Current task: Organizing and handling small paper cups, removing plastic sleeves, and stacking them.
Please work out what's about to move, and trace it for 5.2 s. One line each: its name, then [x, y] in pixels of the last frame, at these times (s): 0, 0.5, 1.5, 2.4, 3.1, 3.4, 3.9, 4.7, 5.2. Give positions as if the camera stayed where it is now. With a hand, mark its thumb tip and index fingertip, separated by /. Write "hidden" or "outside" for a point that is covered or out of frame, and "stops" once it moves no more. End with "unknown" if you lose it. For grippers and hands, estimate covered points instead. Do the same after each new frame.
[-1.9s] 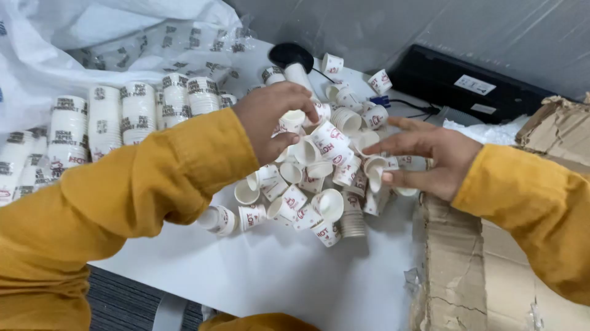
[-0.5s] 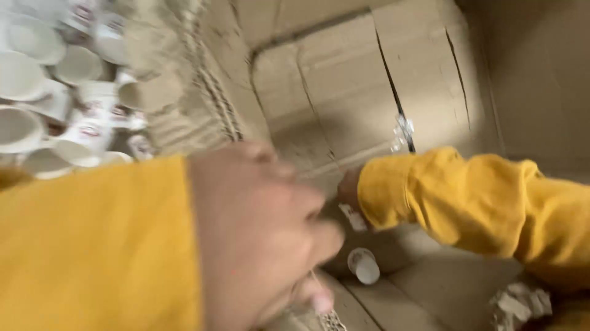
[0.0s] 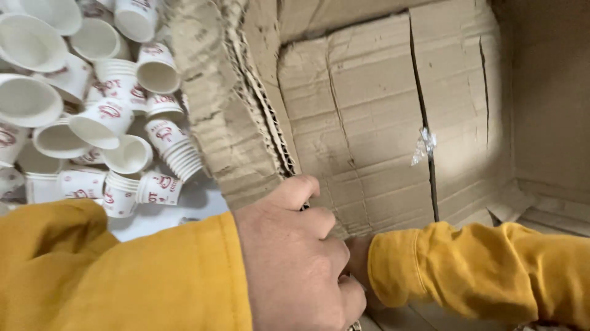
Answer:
large cardboard box: [387, 147] [432, 150] [388, 135] [246, 191] stops
pile of loose paper cups: [88, 106] [88, 106] [88, 106] [88, 106] [17, 187] outside [23, 176] [20, 159] [20, 159]
left hand: [319, 306]/[310, 293] [327, 285]/[318, 278] [284, 89]/[352, 1] outside/[2, 295] [70, 295]/[10, 256] outside [6, 276]/outside outside outside

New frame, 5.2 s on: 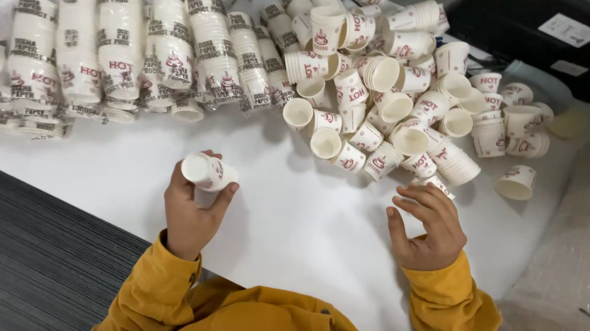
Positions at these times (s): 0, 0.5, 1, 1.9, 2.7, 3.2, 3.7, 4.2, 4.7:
tall stack of paper cups: [208, 172] [362, 212] [370, 239] [369, 229] [361, 297] [375, 291] stops
small white paper cup: [348, 157] [348, 157] [348, 157] [348, 157] [376, 162] [399, 191] [418, 243] [381, 260] [384, 261]
left hand: [239, 190]/[206, 156] [352, 238]/[367, 202] [347, 262]/[372, 220] [359, 174]/[377, 142] [373, 173]/[369, 147] [400, 205]/[392, 171] [393, 241]/[415, 218] [360, 260]/[377, 246] [363, 262]/[378, 250]
right hand: [392, 206]/[400, 200] [392, 237]/[376, 193] [403, 244]/[381, 205] [374, 224]/[363, 201] [362, 281]/[344, 245] [406, 198]/[414, 174] [427, 244]/[447, 216] [390, 269]/[406, 253] [390, 270]/[403, 250]

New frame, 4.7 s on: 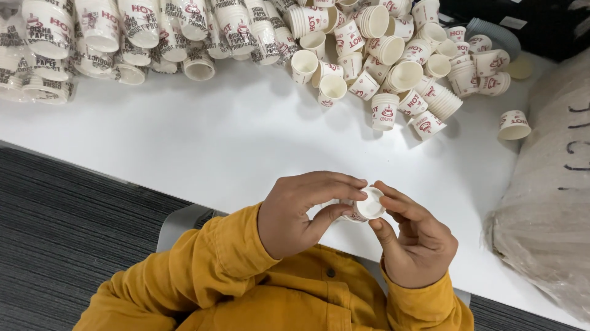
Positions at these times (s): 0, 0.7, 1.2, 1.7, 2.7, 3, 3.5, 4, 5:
small white paper cup: [368, 203] [372, 191] [372, 191] [372, 191] hidden hidden hidden hidden hidden
small white paper cup: [332, 90] [350, 75] [388, 115] [424, 117] [394, 184] [385, 189] [379, 187] [358, 187] [359, 167]
small white paper cup: hidden hidden hidden [352, 89] [336, 90] [336, 90] [336, 90] [336, 90] [350, 118]
left hand: [347, 210]/[361, 195] [347, 109]/[359, 82] [369, 125]/[370, 117] [338, 90]/[342, 93] [364, 206]/[381, 147] [361, 195]/[382, 167] [358, 190]/[382, 169] [333, 183]/[356, 174] [339, 125]/[344, 113]
right hand: [371, 219]/[383, 199] [382, 162]/[390, 128] [384, 136]/[399, 108] [425, 131]/[433, 113] [404, 193]/[412, 163] [387, 206]/[406, 175] [377, 206]/[398, 183] [364, 210]/[381, 185] [360, 160]/[365, 123]

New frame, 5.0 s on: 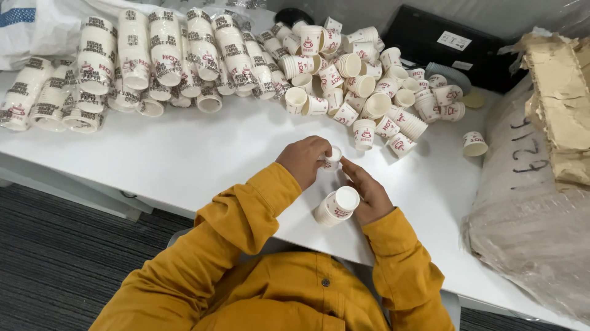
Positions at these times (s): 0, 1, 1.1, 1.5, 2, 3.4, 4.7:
small white paper cup: [330, 157] [358, 203] [359, 203] [351, 205] [340, 214] hidden hidden
short stack of paper cups: [363, 134] [363, 134] [363, 134] [363, 134] [354, 146] [307, 148] [307, 148]
small white paper cup: hidden hidden hidden hidden hidden [358, 183] [343, 213]
left hand: [322, 164]/[325, 154] [348, 215]/[352, 192] [348, 216]/[353, 194] [339, 218]/[338, 206] [334, 170]/[341, 142] [355, 197]/[365, 169] [329, 197]/[336, 182]
right hand: [344, 194]/[345, 161] [371, 215]/[377, 193] [371, 216]/[376, 193] [364, 221]/[362, 204] [348, 157]/[376, 142] [369, 199]/[384, 168] [372, 219]/[379, 187]

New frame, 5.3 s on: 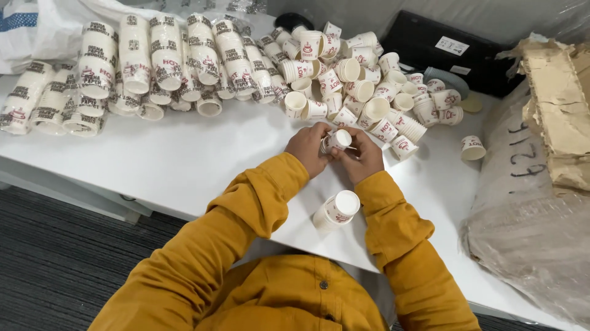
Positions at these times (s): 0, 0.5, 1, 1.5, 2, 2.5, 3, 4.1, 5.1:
tall stack of paper cups: [336, 211] [336, 211] [336, 211] [367, 187] [367, 161] [365, 172] [350, 178] [364, 211] [364, 211]
short stack of paper cups: [336, 142] [335, 140] [362, 152] stops
small white paper cup: hidden [379, 133] [379, 178] [362, 214] [364, 220] [372, 226] [367, 227] [415, 190] [379, 199]
left hand: [334, 156]/[331, 131] [338, 158]/[331, 130] [362, 190]/[374, 167] [359, 179]/[365, 166] [374, 169]/[358, 131] [368, 179]/[365, 140] [353, 202]/[362, 165] [398, 204]/[403, 177] [370, 207]/[384, 183]
right hand: [333, 152]/[339, 131] [377, 139]/[384, 118] [373, 194]/[388, 165] [379, 198]/[389, 186] [353, 218]/[381, 193] [379, 222]/[375, 190] [375, 226]/[361, 202] [416, 199]/[446, 151] [388, 209]/[388, 188]

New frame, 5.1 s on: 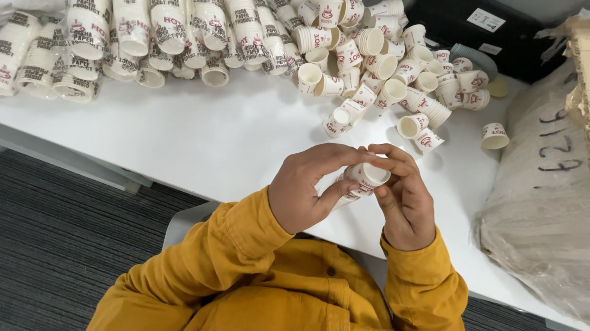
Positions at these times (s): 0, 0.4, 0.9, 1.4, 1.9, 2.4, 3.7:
short stack of paper cups: [336, 121] [336, 121] [336, 121] [319, 113] [331, 114] stops
small white paper cup: [368, 175] [365, 180] [353, 175] [353, 175] [353, 175] hidden hidden
small white paper cup: hidden hidden hidden [351, 113] [389, 129] [379, 178] [362, 183]
left hand: [353, 184]/[369, 156] [347, 192]/[362, 170] [321, 138]/[325, 109] [326, 129]/[327, 98] [374, 147]/[380, 110] [357, 180]/[384, 156] [346, 206]/[363, 171]
right hand: [375, 187]/[376, 162] [364, 196]/[367, 170] [376, 167]/[382, 136] [343, 124]/[348, 112] [383, 151]/[407, 125] [383, 197]/[406, 168] [332, 205]/[385, 177]

